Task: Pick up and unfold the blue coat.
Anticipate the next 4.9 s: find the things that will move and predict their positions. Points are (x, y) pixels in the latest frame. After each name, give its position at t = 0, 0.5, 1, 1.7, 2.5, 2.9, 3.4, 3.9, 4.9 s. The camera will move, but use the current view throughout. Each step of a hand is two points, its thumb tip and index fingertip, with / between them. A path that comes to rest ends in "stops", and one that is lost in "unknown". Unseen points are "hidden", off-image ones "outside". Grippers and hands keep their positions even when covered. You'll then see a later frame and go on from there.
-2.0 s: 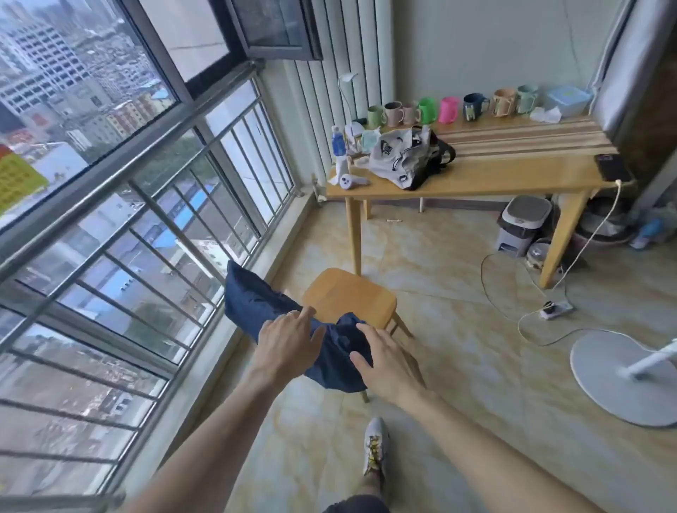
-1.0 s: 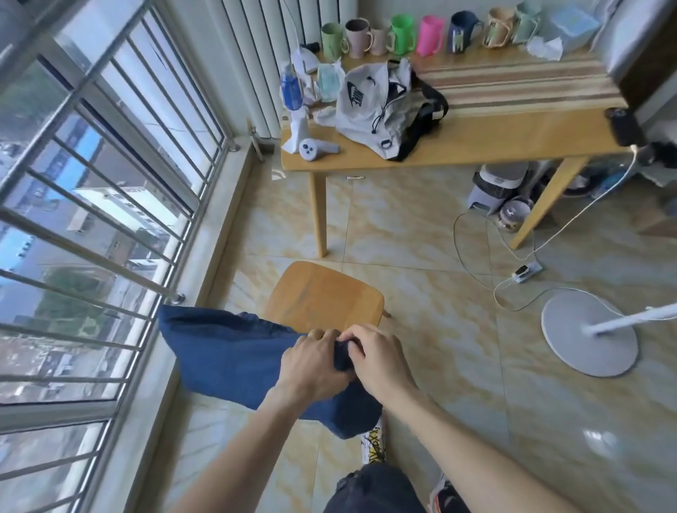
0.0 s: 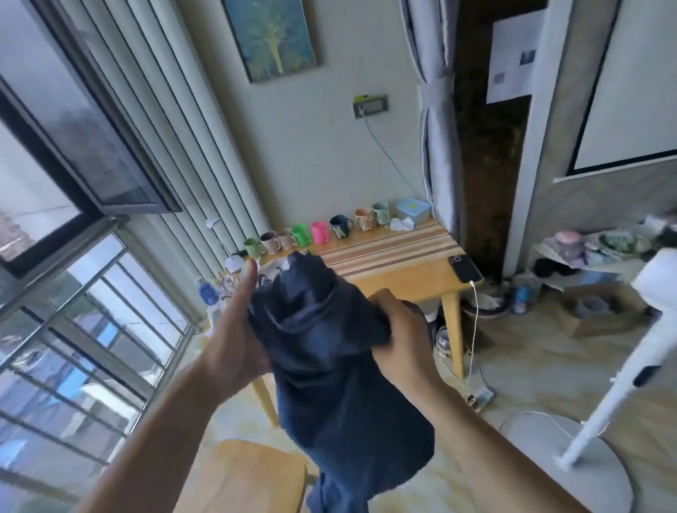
blue hooded coat: (338, 381) (444, 347) (425, 288) (325, 272) (342, 201) (395, 183) (400, 225) (367, 225) (355, 213)
left hand: (268, 262)/(323, 291) (429, 268)/(440, 270) (405, 244)/(417, 222) (291, 216)/(304, 217) (286, 153)/(305, 144) (354, 163)/(351, 149) (358, 142)/(366, 145) (327, 199)/(330, 189) (306, 206)/(322, 197)
right hand: (372, 330)/(371, 320) (472, 357)/(465, 362) (465, 293)/(477, 273) (392, 285)/(389, 284) (412, 85)/(420, 108) (448, 54)/(442, 44) (402, 202)/(402, 204) (408, 173)/(403, 169) (383, 182)/(373, 171)

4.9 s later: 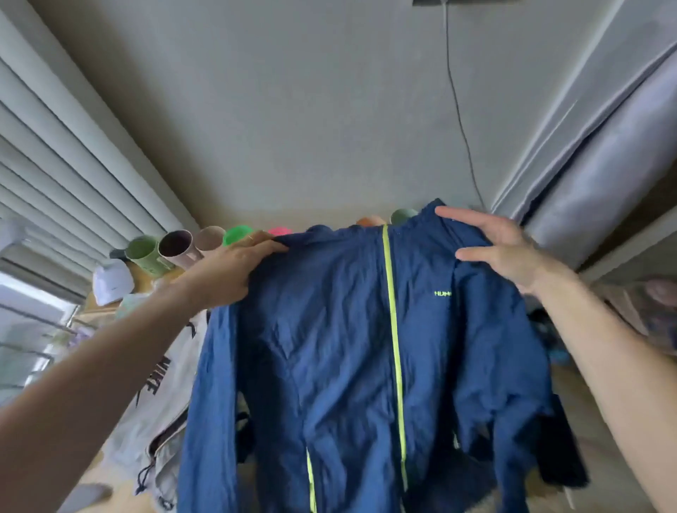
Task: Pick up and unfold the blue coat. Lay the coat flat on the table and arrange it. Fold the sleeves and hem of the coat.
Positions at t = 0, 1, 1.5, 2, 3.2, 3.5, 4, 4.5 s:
blue hooded coat: (365, 365) (354, 392) (352, 409) (346, 401) (358, 391) (363, 385) (375, 357) (340, 380)
left hand: (237, 280)/(284, 250) (297, 479)/(300, 439) (279, 491)/(287, 458) (267, 496)/(261, 458) (407, 360)/(408, 332) (419, 372)/(425, 332) (390, 321)/(392, 317) (319, 329)/(295, 321)
right hand: (457, 262)/(435, 216) (465, 479)/(457, 439) (470, 476)/(468, 449) (460, 483)/(469, 450) (471, 411)/(499, 384) (529, 379)/(531, 371) (451, 285)/(440, 261) (407, 356)/(397, 330)

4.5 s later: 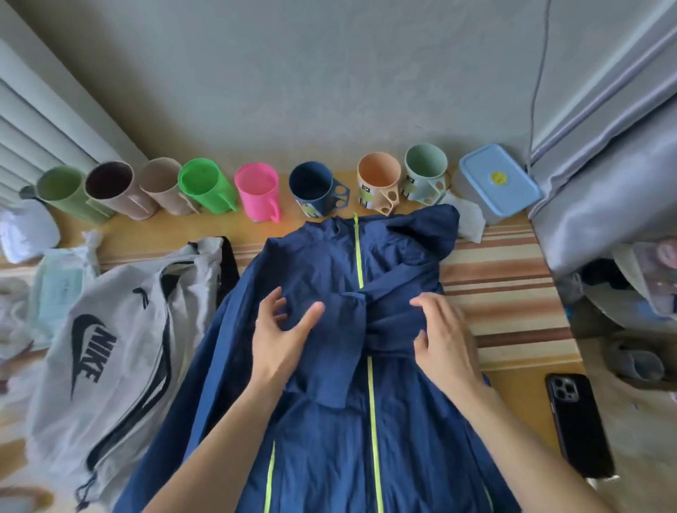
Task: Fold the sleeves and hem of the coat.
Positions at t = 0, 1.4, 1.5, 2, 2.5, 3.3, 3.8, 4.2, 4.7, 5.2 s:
blue hooded coat: (344, 376) (371, 357) (371, 359) (370, 381) (346, 394) (364, 401) (378, 384) (381, 365) (375, 371) (374, 366)
left hand: (315, 307)/(281, 292) (252, 278)/(274, 275) (276, 285)/(285, 276) (221, 397)/(187, 387) (125, 473)/(126, 459) (358, 258)/(371, 218) (248, 338)/(254, 311) (236, 293)/(259, 278) (253, 349)/(254, 348) (276, 293)/(279, 273)
right hand: (426, 338)/(415, 306) (476, 279)/(478, 270) (469, 279)/(465, 269) (293, 380)/(286, 341) (174, 385)/(169, 380) (382, 293)/(351, 288) (454, 336)/(459, 322) (525, 288)/(541, 275) (506, 347)/(490, 331) (480, 311)/(497, 291)

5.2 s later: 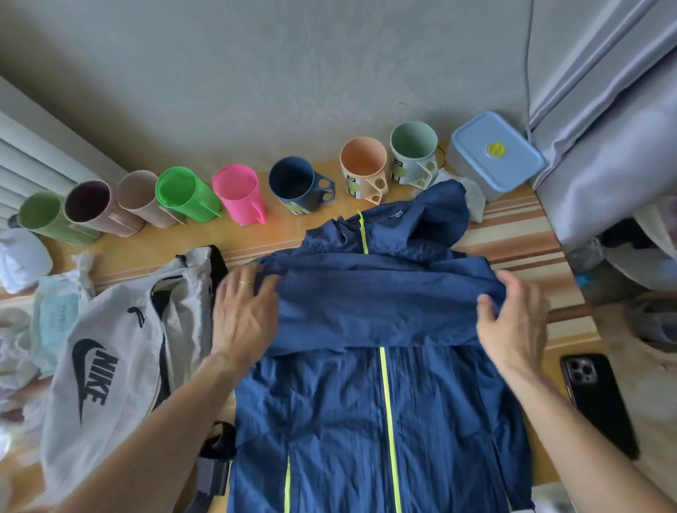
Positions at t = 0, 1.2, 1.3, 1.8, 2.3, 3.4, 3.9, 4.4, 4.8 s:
blue hooded coat: (376, 365) (372, 384) (372, 390) (376, 387) (379, 397) (376, 467) outside (386, 361) (377, 352)
left hand: (267, 300)/(268, 279) (330, 297)/(326, 311) (355, 320)/(346, 321) (346, 314)/(330, 288) (363, 406)/(354, 364) outside outside (246, 299)/(251, 298) (257, 329)/(241, 324)
right hand: (483, 298)/(500, 276) (424, 331)/(438, 307) (414, 314)/(425, 314) (409, 321)/(411, 296) (407, 404)/(410, 358) outside outside (536, 279)/(537, 275) (422, 286)/(419, 276)

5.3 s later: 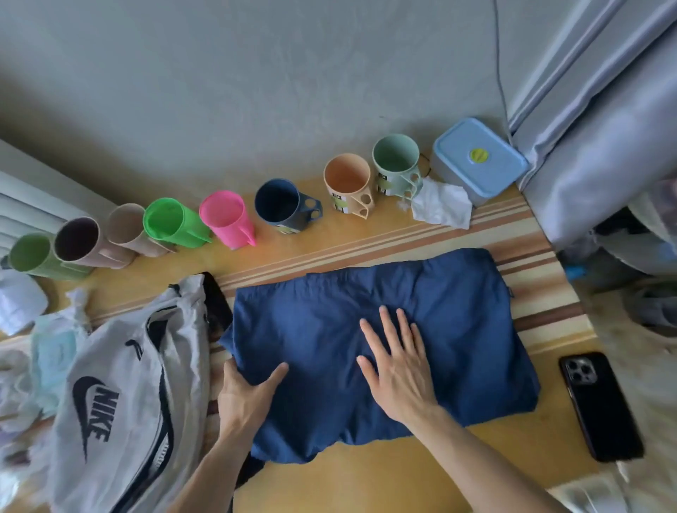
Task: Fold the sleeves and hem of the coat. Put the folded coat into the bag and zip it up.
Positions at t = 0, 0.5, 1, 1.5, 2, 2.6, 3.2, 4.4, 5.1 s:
blue hooded coat: (376, 349) (431, 345) (456, 343) (447, 342) (451, 357) (428, 335) (404, 373) (130, 448) hidden
light gray Nike bag: (132, 407) (132, 407) (132, 407) (132, 407) (132, 407) (132, 407) (132, 407) (134, 428) (109, 438)
left hand: (286, 363)/(252, 361) (418, 346)/(409, 307) (435, 331)/(438, 295) (392, 412)/(428, 370) (395, 366)/(383, 386) (407, 324)/(371, 318) (368, 387)/(354, 357) outside/(106, 501) outside
right hand: (363, 355)/(369, 319) (403, 319)/(395, 307) (474, 340)/(476, 308) (459, 350)/(453, 313) (494, 343)/(463, 344) (448, 333)/(500, 318) (413, 349)/(411, 336) (118, 438)/(150, 392) (76, 443)/(120, 408)

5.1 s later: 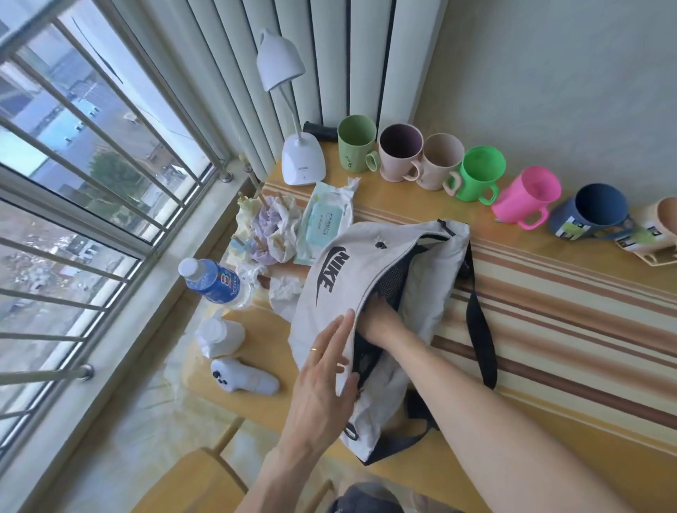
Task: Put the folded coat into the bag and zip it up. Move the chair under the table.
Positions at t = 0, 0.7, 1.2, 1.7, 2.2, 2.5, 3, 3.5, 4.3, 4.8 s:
wooden chair: (194, 489) (194, 489) (194, 489) (194, 489) (194, 489) (194, 489) (194, 489) (194, 489) outside outside
left hand: (352, 376)/(353, 313) (356, 419)/(353, 425) (365, 400)/(352, 404) (356, 405)/(345, 415) (347, 412)/(337, 420) (330, 431)/(324, 457) outside outside outside outside
right hand: (350, 300)/(362, 293) (366, 403)/(357, 402) (377, 376)/(374, 372) (420, 271)/(429, 271) (468, 220)/(475, 224) (453, 307)/(457, 297) outside outside outside outside

